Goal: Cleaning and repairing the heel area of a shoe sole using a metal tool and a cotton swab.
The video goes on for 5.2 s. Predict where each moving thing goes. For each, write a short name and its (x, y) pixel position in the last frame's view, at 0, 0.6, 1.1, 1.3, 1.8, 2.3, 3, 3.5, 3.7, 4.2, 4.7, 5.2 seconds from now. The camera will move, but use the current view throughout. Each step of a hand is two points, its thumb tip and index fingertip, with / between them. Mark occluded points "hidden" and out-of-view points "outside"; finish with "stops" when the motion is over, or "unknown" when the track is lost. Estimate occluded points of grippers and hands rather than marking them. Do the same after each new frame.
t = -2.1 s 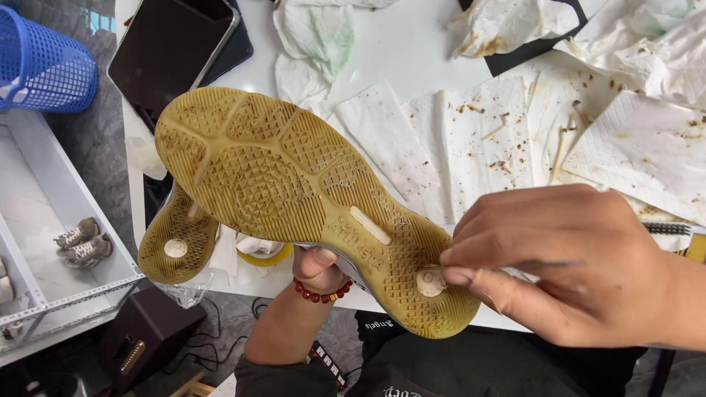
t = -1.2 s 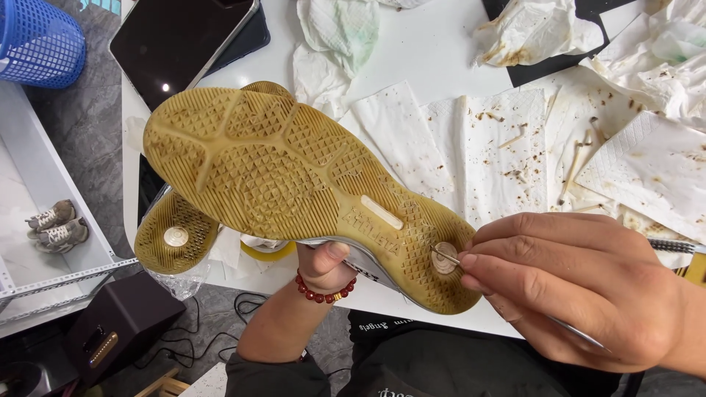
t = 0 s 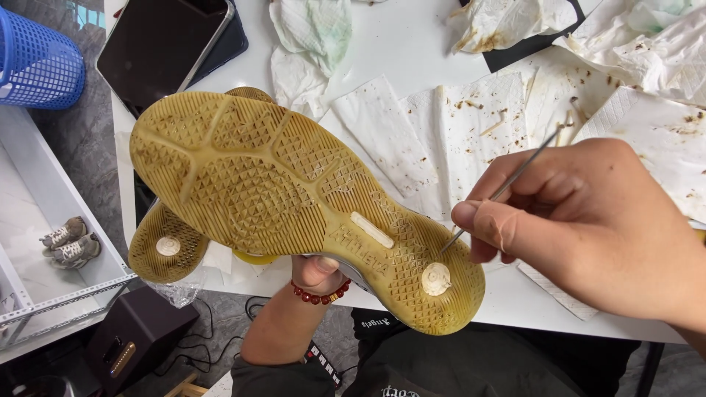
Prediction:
white sneaker with gum sole: (303, 204) (307, 204) (293, 221) (290, 225) (285, 243) (279, 227) (281, 225) (278, 233) (282, 228) (293, 222) (308, 227) (292, 212)
thin metal pick tool: (502, 190) (552, 283) (531, 334) (528, 331) (521, 314) (535, 269) (542, 253) (554, 301) (550, 314) (526, 332) (478, 306) (540, 345)
left hand: (333, 259)/(329, 206) (338, 261)/(334, 211) (339, 278)/(346, 204) (343, 282)/(349, 208) (351, 273)/(352, 204) (350, 273)/(349, 223) (353, 274)/(344, 229) (351, 275)/(337, 233) (353, 278)/(336, 238) (352, 268)/(324, 219) (369, 260)/(338, 214) (337, 257)/(327, 207)
right hand: (470, 216)/(486, 236) (517, 287)/(499, 270) (487, 320)/(473, 289) (483, 313)/(476, 287) (492, 299)/(482, 269) (510, 282)/(491, 284) (516, 266)/(493, 265) (510, 302)/(497, 294) (504, 314)/(489, 296) (489, 319)/(476, 295) (491, 322)/(479, 285) (508, 294)/(503, 282)

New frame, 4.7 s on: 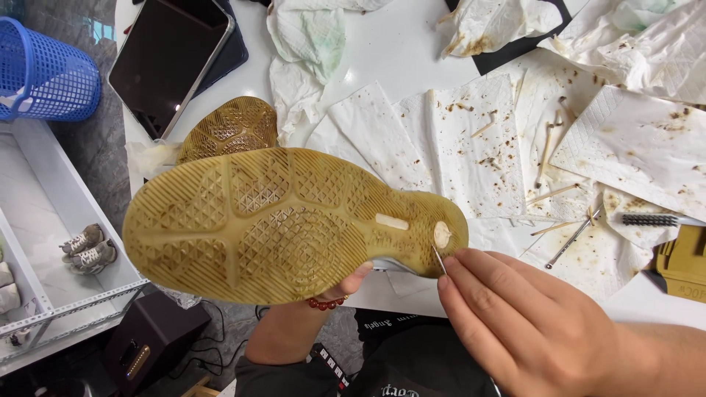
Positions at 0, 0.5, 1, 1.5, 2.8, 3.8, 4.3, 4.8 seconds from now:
white sneaker with gum sole: (303, 226) (288, 213) (288, 215) (297, 209) (289, 211) (291, 206) (290, 215) (287, 235)
thin metal pick tool: (458, 296) (512, 330) (507, 321) (472, 318) (520, 299) (516, 223) (540, 335) (487, 327)
left hand: (363, 258)/(331, 213) (333, 255)/(322, 207) (337, 264)/(334, 206) (345, 256)/(326, 213) (338, 257)/(327, 211) (321, 249)/(306, 196) (330, 261)/(321, 209) (339, 279)/(358, 232)
right hand: (472, 311)/(457, 275) (484, 283)/(476, 270) (473, 308)/(455, 285) (457, 303)/(458, 279) (476, 286)/(467, 267) (522, 260)/(542, 167) (522, 331)/(493, 299) (465, 317)/(464, 298)

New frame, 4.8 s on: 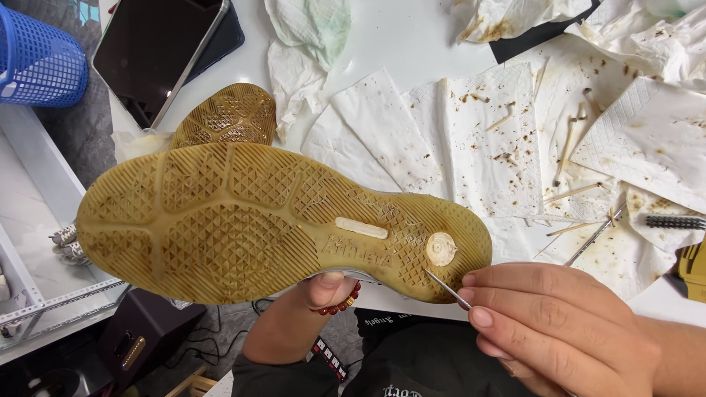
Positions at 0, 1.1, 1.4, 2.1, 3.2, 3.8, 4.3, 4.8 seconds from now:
white sneaker with gum sole: (285, 227) (281, 228) (280, 228) (282, 221) (283, 213) (280, 239) (282, 245) (279, 265)
thin metal pick tool: (502, 334) (477, 330) (470, 334) (478, 335) (491, 330) (550, 327) (550, 311) (548, 297)
left hand: (339, 273)/(359, 224) (338, 272)/(348, 224) (336, 272)/(345, 221) (335, 266)/(338, 217) (331, 260)/(323, 208) (338, 271)/(348, 223) (342, 263)/(345, 221) (351, 272)/(348, 240)
right hand: (476, 322)/(477, 303) (464, 325)/(472, 308) (465, 314)/(469, 310) (461, 314)/(471, 307) (467, 319)/(479, 299) (509, 313)/(493, 291) (511, 301)/(496, 281) (507, 292)/(496, 276)

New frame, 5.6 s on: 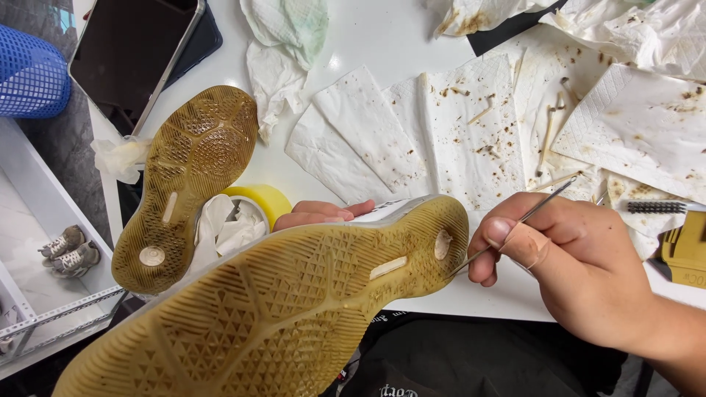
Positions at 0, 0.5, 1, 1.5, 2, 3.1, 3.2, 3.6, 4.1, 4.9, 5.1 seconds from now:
white sneaker with gum sole: (289, 309) (281, 309) (280, 308) (283, 307) (285, 313) (305, 309) (306, 308) (314, 304) (311, 304) (302, 304) (303, 306)
thin metal pick tool: (515, 225) (522, 242) (521, 260) (525, 275) (522, 238) (518, 237) (518, 242) (526, 278) (520, 232) (519, 285) (517, 285)
left hand: (353, 269)/(334, 220) (348, 269)/(335, 220) (337, 268)/(329, 226) (359, 267)/(334, 224) (358, 278)/(326, 228) (352, 290)/(252, 280) (356, 293)/(284, 279) (335, 296)/(278, 283) (352, 299)/(274, 287) (328, 265)/(314, 228) (333, 267)/(320, 229)
right hand: (507, 230)/(489, 253) (507, 242)/(498, 272) (502, 260)/(478, 265) (496, 273)/(475, 275) (514, 239)/(487, 264) (507, 235)/(483, 262) (505, 243)/(484, 265) (496, 275)/(480, 271) (517, 233)/(486, 254) (500, 286)/(470, 285) (496, 285)/(473, 283)

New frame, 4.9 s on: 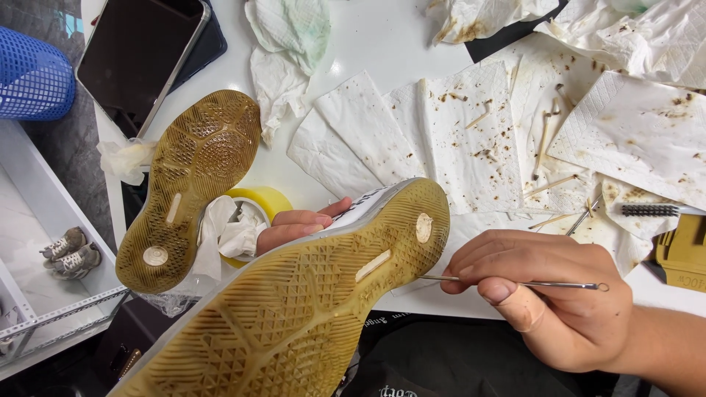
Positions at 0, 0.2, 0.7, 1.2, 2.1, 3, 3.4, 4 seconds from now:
white sneaker with gum sole: (300, 303) (301, 305) (328, 305) (282, 315) (311, 314) (326, 313) (330, 313) (341, 305)
thin metal pick tool: (514, 282) (512, 283) (503, 269) (522, 322) (519, 332) (520, 326) (524, 333) (540, 328)
left hand: (326, 264)/(312, 228) (331, 266)/(318, 229) (285, 304)/(311, 284) (289, 253)/(328, 240) (290, 301)/(270, 278) (297, 321)/(277, 306) (294, 325)/(287, 310) (329, 315)/(303, 311)
right hand: (495, 284)/(466, 283) (492, 283)/(469, 281) (492, 273)/(487, 288) (490, 326)/(472, 314) (493, 336)/(470, 318) (489, 323)/(468, 311) (487, 329)/(469, 316) (501, 314)/(484, 305)

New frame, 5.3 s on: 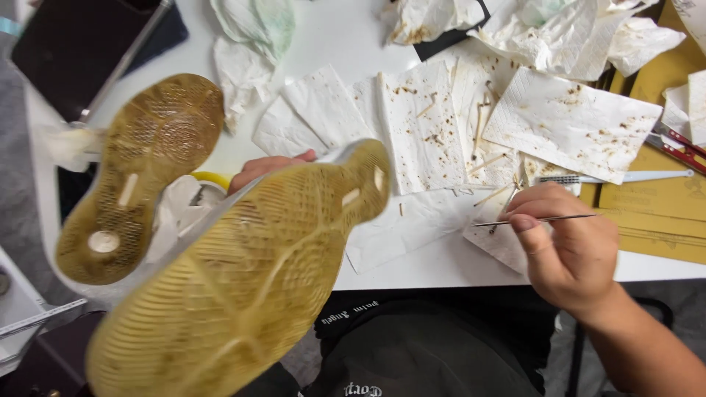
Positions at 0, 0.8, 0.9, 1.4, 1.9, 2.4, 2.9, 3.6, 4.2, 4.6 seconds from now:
white sneaker with gum sole: (254, 265) (247, 211) (254, 211) (283, 197) (321, 196) (326, 191) (328, 175) (332, 191) (343, 206) (351, 216)
thin metal pick tool: (535, 221) (515, 175) (507, 182) (507, 206) (546, 222) (533, 214) (520, 195) (541, 186) (590, 222) (561, 262)
left hand: (309, 199)/(308, 177) (321, 248)/(295, 156) (319, 252)/(302, 158) (299, 260)/(301, 148) (342, 254)/(325, 165) (329, 251)/(325, 155) (341, 231)/(334, 144) (351, 248)/(343, 158) (349, 259)/(357, 170) (348, 295)/(330, 139)
right hand: (515, 212)/(516, 215) (509, 190)/(499, 172) (509, 199)/(495, 180) (500, 213)/(502, 191) (535, 228)/(529, 217) (533, 222)/(521, 214) (532, 220)/(520, 192) (524, 197)/(500, 197) (557, 223)/(520, 201) (490, 253)/(424, 192)

